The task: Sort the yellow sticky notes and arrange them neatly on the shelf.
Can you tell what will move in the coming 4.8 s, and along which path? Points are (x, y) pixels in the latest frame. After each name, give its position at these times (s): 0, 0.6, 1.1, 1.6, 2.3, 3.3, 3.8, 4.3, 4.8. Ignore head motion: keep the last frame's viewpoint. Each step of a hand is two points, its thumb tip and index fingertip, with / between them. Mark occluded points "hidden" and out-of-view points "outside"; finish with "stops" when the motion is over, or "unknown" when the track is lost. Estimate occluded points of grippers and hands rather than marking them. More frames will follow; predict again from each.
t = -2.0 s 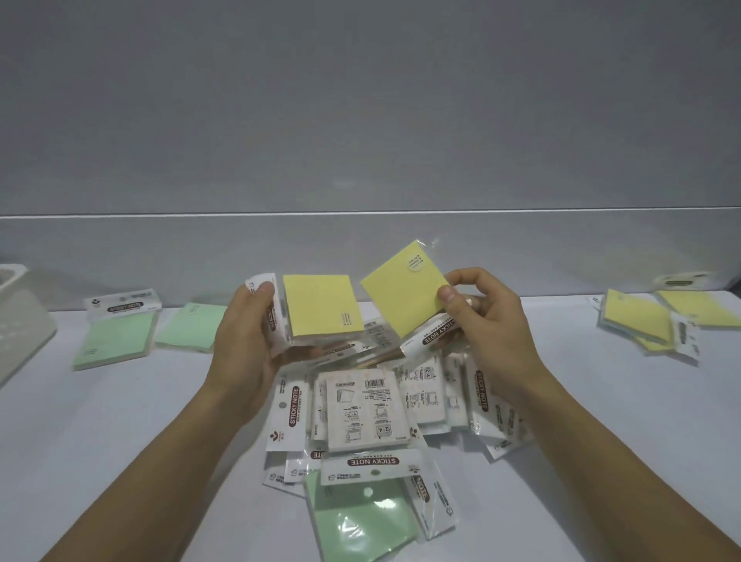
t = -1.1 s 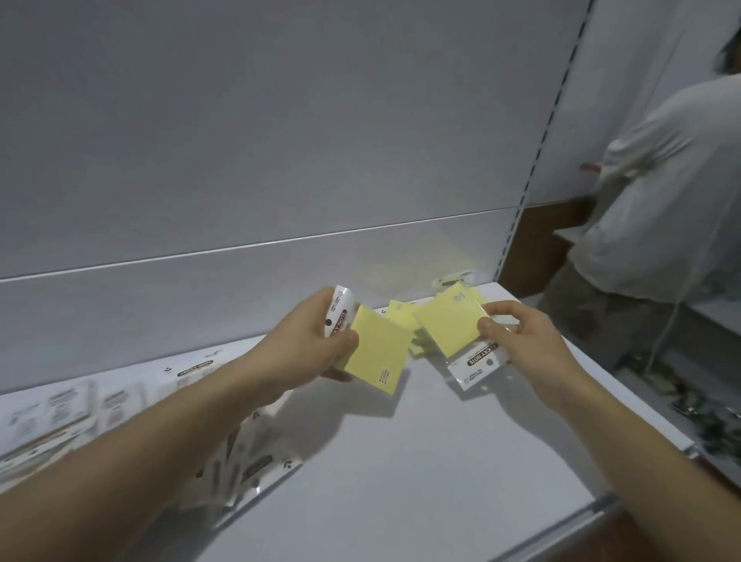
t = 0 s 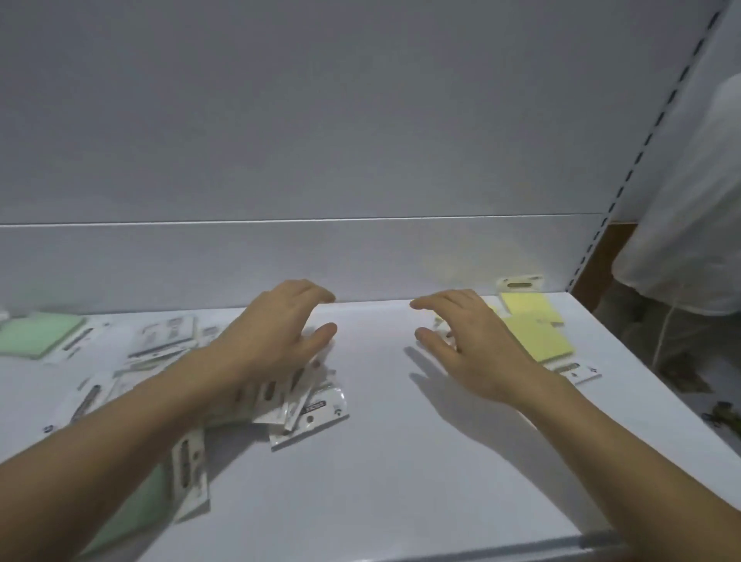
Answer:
blue sticky note pack: (143, 405) (143, 405) (162, 373) (173, 320) (169, 324) (128, 306) (202, 292) (213, 292) (267, 285)
green sticky note pack: hidden (103, 420) (115, 413) (81, 381) (66, 351) (5, 352) stops
yellow sticky note pack: hidden hidden (139, 335) (139, 335) (139, 335) (139, 322) (139, 316) (133, 308) (151, 308)
left hand: (334, 321)/(331, 298) (81, 385)/(105, 354) (91, 444)/(126, 368) (45, 367)/(66, 368) (23, 341)/(19, 332) (50, 362)/(62, 341) (113, 313)/(122, 325) (98, 312)/(113, 313) (115, 327)/(123, 325)
right hand: (421, 330)/(415, 307) (179, 378)/(172, 351) (204, 382)/(156, 362) (203, 298)/(192, 311) (203, 313)/(191, 304) (160, 292)/(157, 285) (237, 282)/(238, 273) (250, 286)/(253, 275) (295, 285)/(305, 279)

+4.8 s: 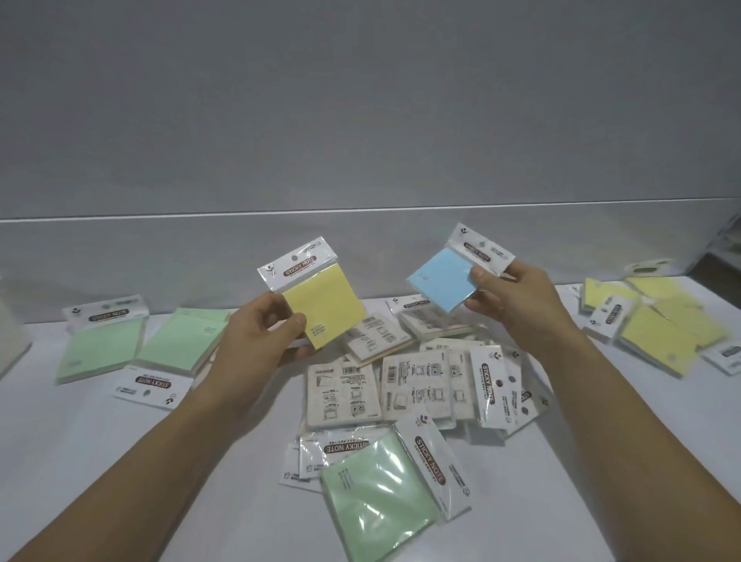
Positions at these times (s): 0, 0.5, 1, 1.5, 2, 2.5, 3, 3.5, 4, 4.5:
blue sticky note pack: (453, 273) (403, 311) stops
yellow sticky note pack: (320, 299) (333, 301) (546, 287) (646, 307) stops
blue sticky note pack: (344, 397) (344, 397) (344, 397) (344, 397) (344, 397) (344, 397) (343, 398) (349, 324) (351, 292) (362, 294)
blue sticky note pack: (417, 385) (417, 385) (417, 385) (417, 385) (417, 385) (417, 385) (419, 386) (435, 331) (455, 292) (439, 289)
left hand: (299, 319)/(301, 317) (306, 311)/(311, 298) (482, 295)/(487, 275) (446, 306)/(450, 288) (382, 332)/(386, 316) (340, 440)/(341, 328) (341, 441)/(365, 334) (338, 295)/(349, 326) (342, 313)/(355, 295) (350, 318)/(351, 307)
right hand: (471, 274)/(471, 266) (434, 284)/(447, 253) (584, 299)/(573, 296) (668, 298)/(668, 289) (451, 315)/(436, 304) (430, 403)/(413, 377) (437, 432)/(401, 369) (456, 310)/(431, 312) (463, 302)/(459, 294) (443, 295)/(444, 296)

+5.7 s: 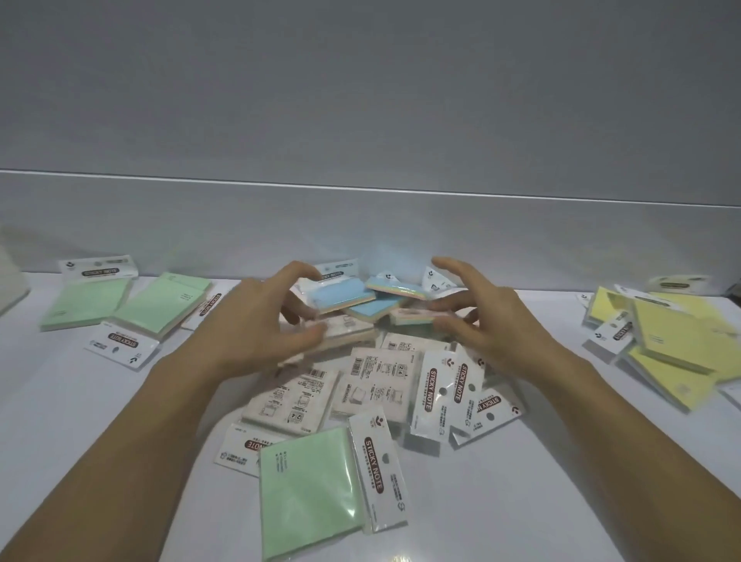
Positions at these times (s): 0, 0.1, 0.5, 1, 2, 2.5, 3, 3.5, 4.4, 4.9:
green sticky note pack: (419, 316) (423, 312) (430, 292) (437, 290) (391, 312) (315, 307) (151, 305) (161, 304) stops
green sticky note pack: (318, 489) (318, 489) (318, 489) (318, 489) (327, 488) (267, 434) (101, 278) (98, 296) stops
green sticky note pack: (286, 404) (286, 404) (286, 404) (286, 404) (286, 404) (286, 404) (286, 404) (286, 404) (276, 381) (292, 356)
blue sticky note pack: (380, 385) (380, 385) (380, 385) (380, 385) (380, 385) (380, 385) (380, 385) (380, 385) (379, 339) (394, 335)
left hand: (329, 333)/(323, 282) (316, 322)/(311, 294) (346, 352)/(326, 320) (340, 349)/(337, 314) outside/(345, 460) (232, 506)/(247, 423) (100, 302)/(73, 290) (155, 322)/(158, 299) (270, 365)/(289, 368) (266, 311)/(295, 321)
right hand: (433, 318)/(432, 262) (440, 305)/(435, 268) (467, 272)/(458, 272) (478, 267)/(471, 264) (431, 280)/(425, 279) (361, 280)/(353, 271) (197, 295)/(197, 287) (277, 292)/(266, 284) (368, 342)/(357, 339) (419, 283)/(403, 313)

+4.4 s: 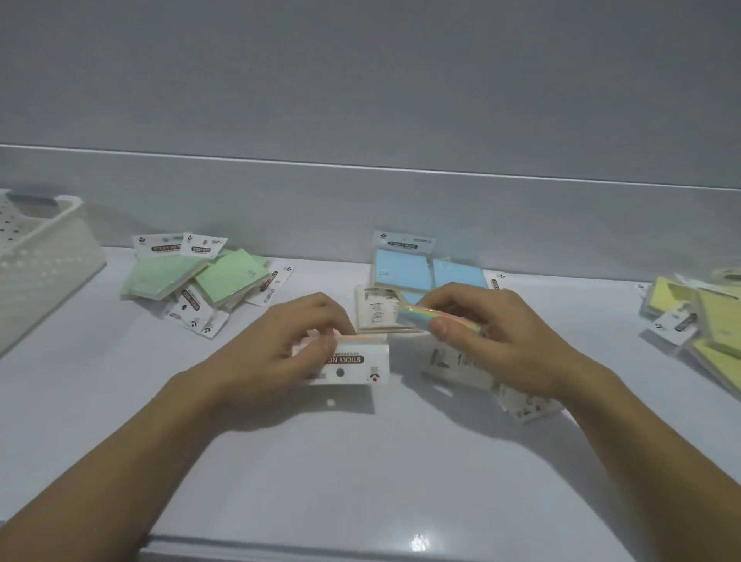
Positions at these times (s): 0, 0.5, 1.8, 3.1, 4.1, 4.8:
green sticky note pack: (344, 353) (351, 331) (371, 320) (165, 271) stops
blue sticky note pack: (440, 319) (454, 315) (451, 283) stops
green sticky note pack: (461, 365) (461, 365) (483, 358) (204, 260) (260, 282) (260, 282)
yellow sticky note pack: (380, 309) (380, 309) (380, 309) (380, 309) (380, 309) (379, 336)
left hand: (338, 339)/(354, 343) (330, 288)/(357, 298) (358, 306)/(366, 294) (138, 262)/(117, 263) (388, 305)/(384, 292) (376, 366)/(363, 323)
right hand: (434, 320)/(420, 318) (486, 264)/(466, 294) (484, 372)/(477, 350) (255, 263)/(265, 272) (506, 313)/(500, 303) (497, 365)/(504, 331)

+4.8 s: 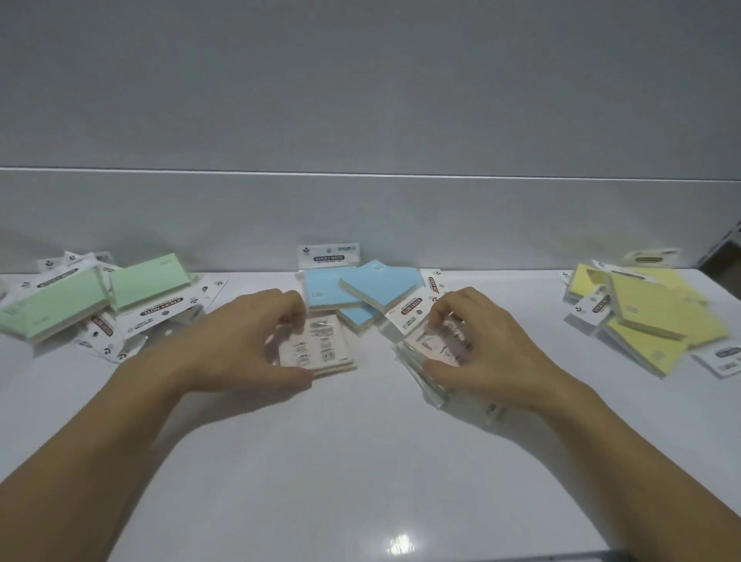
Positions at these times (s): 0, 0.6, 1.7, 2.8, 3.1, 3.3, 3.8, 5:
yellow sticky note pack: (315, 345) (346, 323) (167, 255) (579, 284) (585, 293) (549, 294) stops
green sticky note pack: (438, 348) (474, 314) (273, 287) (165, 285) stops
green sticky note pack: (427, 360) (427, 360) (427, 360) (427, 360) (427, 360) (427, 360) (424, 350) (402, 335)
left hand: (307, 377)/(294, 332) (316, 289)/(347, 324) (133, 272)/(147, 261) (381, 323)/(392, 289) (376, 352)/(394, 310) (372, 347)/(390, 307) (352, 330)/(370, 298) (265, 283)/(279, 274)
right hand: (428, 362)/(433, 328) (489, 272)/(436, 285) (282, 276)/(279, 270) (595, 299)/(616, 280) (619, 295)/(648, 288) (532, 301)/(543, 295) (409, 372)/(415, 309) (424, 312)/(415, 313)

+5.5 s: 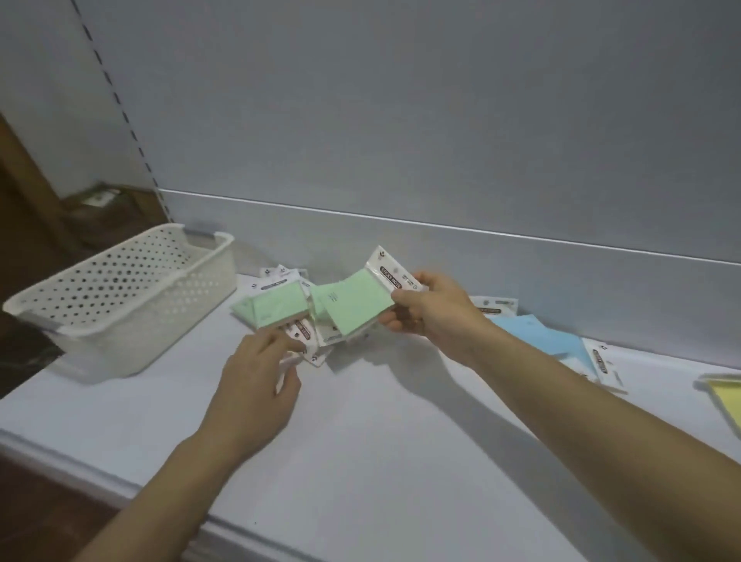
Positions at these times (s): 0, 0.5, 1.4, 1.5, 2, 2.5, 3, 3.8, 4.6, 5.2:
green sticky note pack: (362, 298) (320, 296) hidden hidden hidden hidden hidden hidden hidden hidden
left hand: (288, 373)/(304, 354) (310, 380)/(321, 361) outside outside outside outside outside outside outside outside
right hand: (393, 296)/(392, 288) (358, 289)/(378, 276) outside outside outside outside outside outside outside outside

